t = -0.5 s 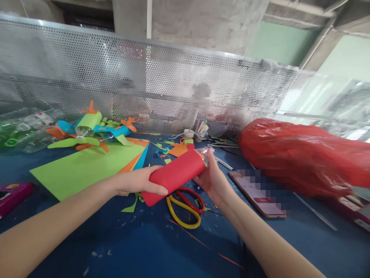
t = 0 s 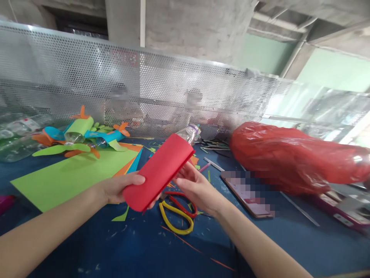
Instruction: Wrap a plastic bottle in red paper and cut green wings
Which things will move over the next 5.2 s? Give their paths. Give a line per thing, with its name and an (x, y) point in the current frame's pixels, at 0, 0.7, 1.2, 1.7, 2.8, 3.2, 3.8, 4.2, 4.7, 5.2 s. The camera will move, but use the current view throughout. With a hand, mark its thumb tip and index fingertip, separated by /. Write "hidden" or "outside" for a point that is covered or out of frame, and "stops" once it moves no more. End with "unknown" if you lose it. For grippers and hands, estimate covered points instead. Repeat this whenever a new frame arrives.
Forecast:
plastic bottle wrapped in red paper: (161, 170) (171, 177) (170, 176) (170, 176) (173, 178) (176, 174) (172, 179) (165, 189) (158, 185) (156, 183)
left hand: (145, 179)/(160, 188) (157, 178)/(175, 195) (168, 183)/(162, 164) (165, 185)/(162, 167) (170, 198)/(166, 165) (178, 205)/(166, 162) (166, 171)/(166, 162) (171, 181)/(169, 163) (164, 171)/(162, 162) (161, 167)/(159, 163)
right hand: (176, 182)/(173, 160) (177, 169)/(172, 166) (175, 166)/(171, 165) (175, 166)/(174, 163) (177, 165)/(172, 163) (166, 179)/(171, 166) (166, 181)/(169, 166) (157, 203)/(163, 163) (155, 199)/(169, 160) (160, 195)/(165, 161)

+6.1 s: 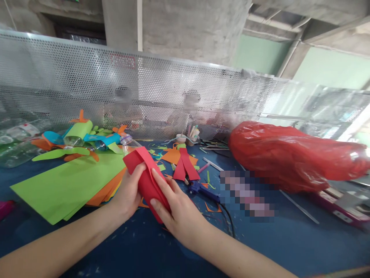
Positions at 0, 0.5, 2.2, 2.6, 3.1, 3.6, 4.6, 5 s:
plastic bottle wrapped in red paper: (147, 180) (159, 188) (152, 194) (152, 200) (151, 205) stops
blue hot glue gun: (204, 192) (204, 192) (204, 192) (204, 192) hidden hidden (197, 193) (215, 172)
left hand: (147, 161)/(148, 161) (149, 166)/(130, 137) (151, 192)/(152, 174) (151, 204)/(152, 182) (152, 205)/(155, 188) (149, 199)/(156, 187) (149, 203)/(154, 183) (149, 202)/(154, 183)
right hand: (153, 200)/(153, 170) (170, 189)/(160, 172) (165, 178)/(165, 178) (184, 162)/(178, 159) (164, 207)/(158, 188) (163, 203)/(155, 187) (204, 199)/(203, 196) (209, 175)/(210, 182)

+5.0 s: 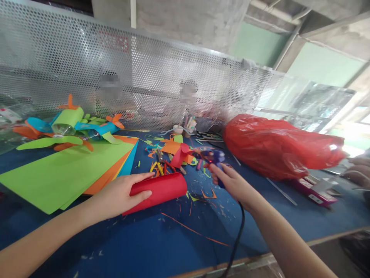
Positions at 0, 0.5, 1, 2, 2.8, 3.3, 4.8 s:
plastic bottle wrapped in red paper: (154, 192) (153, 192) (149, 197) (150, 196) (152, 195) (151, 196) (146, 201)
blue hot glue gun: (215, 161) (213, 196) (185, 197) (200, 191) (212, 184) (205, 189) (163, 192)
left hand: (150, 190)/(154, 172) (151, 190)/(153, 173) (152, 194)/(154, 177) (152, 196)/(154, 178) (150, 196)/(153, 179) (151, 196)/(154, 178) (141, 208)/(144, 190)
right hand: (208, 164)/(209, 171) (203, 197)/(209, 218) (174, 199)/(187, 218) (184, 193)/(202, 217) (198, 184)/(216, 205) (190, 193)/(207, 216) (148, 200)/(171, 222)

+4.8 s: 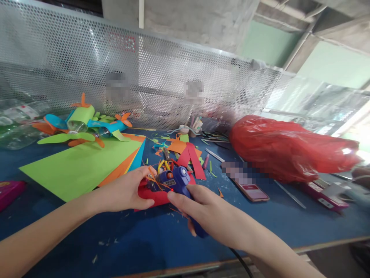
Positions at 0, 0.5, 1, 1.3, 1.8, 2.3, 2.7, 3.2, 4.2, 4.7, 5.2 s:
plastic bottle wrapped in red paper: (158, 195) (159, 195) (163, 190) (164, 190) (165, 191) (164, 189) (164, 189) (164, 188) (164, 188) (164, 188) (161, 186)
blue hot glue gun: (180, 186) (187, 187) (240, 182) (220, 186) (217, 187) (213, 188) stops
left hand: (155, 201)/(156, 185) (156, 199)/(158, 183) (155, 196)/(156, 181) (155, 197)/(157, 182) (154, 198)/(157, 182) (154, 196)/(158, 178) (154, 195)/(160, 177) (155, 196)/(156, 183) (153, 196)/(162, 186) (142, 194)/(150, 188) (137, 187)/(145, 181)
right hand: (166, 193)/(186, 214) (173, 192)/(191, 214) (229, 184)/(239, 207) (220, 191)/(223, 193) (190, 196)/(186, 158) (184, 197)/(178, 171) (184, 195)/(177, 174) (184, 196)/(176, 175) (184, 191)/(174, 177) (185, 193)/(177, 178) (186, 188)/(180, 172)

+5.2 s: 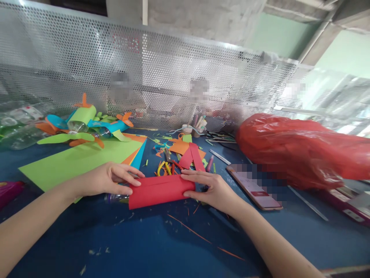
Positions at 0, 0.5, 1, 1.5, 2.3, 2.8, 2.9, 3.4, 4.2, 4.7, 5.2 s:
plastic bottle wrapped in red paper: (158, 192) (157, 188) (158, 188) (169, 157) (176, 191) (173, 196) (172, 195) (172, 194) (174, 193) (167, 171) (164, 166)
blue hot glue gun: (215, 199) (215, 199) (215, 199) (215, 199) (215, 199) (215, 199) (215, 199) (215, 199) (215, 199) (215, 199) (221, 190)
left hand: (131, 192)/(140, 185) (133, 183)/(140, 179) (133, 173)/(140, 174) (166, 175)/(168, 158) (186, 186)/(185, 186) (185, 193)/(183, 189) (183, 191)/(183, 188) (181, 184)/(181, 189) (179, 194)/(183, 183) (175, 174)/(172, 170) (173, 166)/(168, 166)
right hand: (185, 194)/(179, 176) (186, 187)/(185, 171) (186, 196)/(184, 171) (195, 165)/(184, 171) (212, 157)/(189, 158) (211, 157)/(201, 156) (210, 157)/(201, 157) (207, 155)/(196, 157) (205, 164)/(198, 153) (207, 180)/(215, 182) (220, 198)/(221, 192)

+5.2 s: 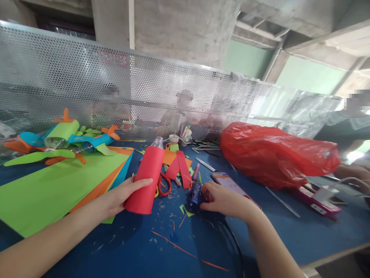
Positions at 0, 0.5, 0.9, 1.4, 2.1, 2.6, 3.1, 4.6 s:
plastic bottle wrapped in red paper: (146, 178) (147, 174) (152, 178) (159, 182) (153, 174) (148, 177) (148, 177) hidden
blue hot glue gun: (199, 198) (194, 186) (197, 190) stops
left hand: (154, 178)/(151, 179) (151, 178)/(152, 175) (161, 197)/(159, 172) (166, 209)/(164, 183) (158, 188)/(158, 172) (121, 147)/(123, 150) (126, 155)/(126, 159) unknown
right hand: (203, 206)/(204, 200) (194, 187)/(197, 180) (160, 210)/(162, 179) (157, 217)/(157, 185) (161, 202)/(165, 177) (165, 194)/(171, 176) (170, 187)/(174, 172) (164, 204)/(161, 198)

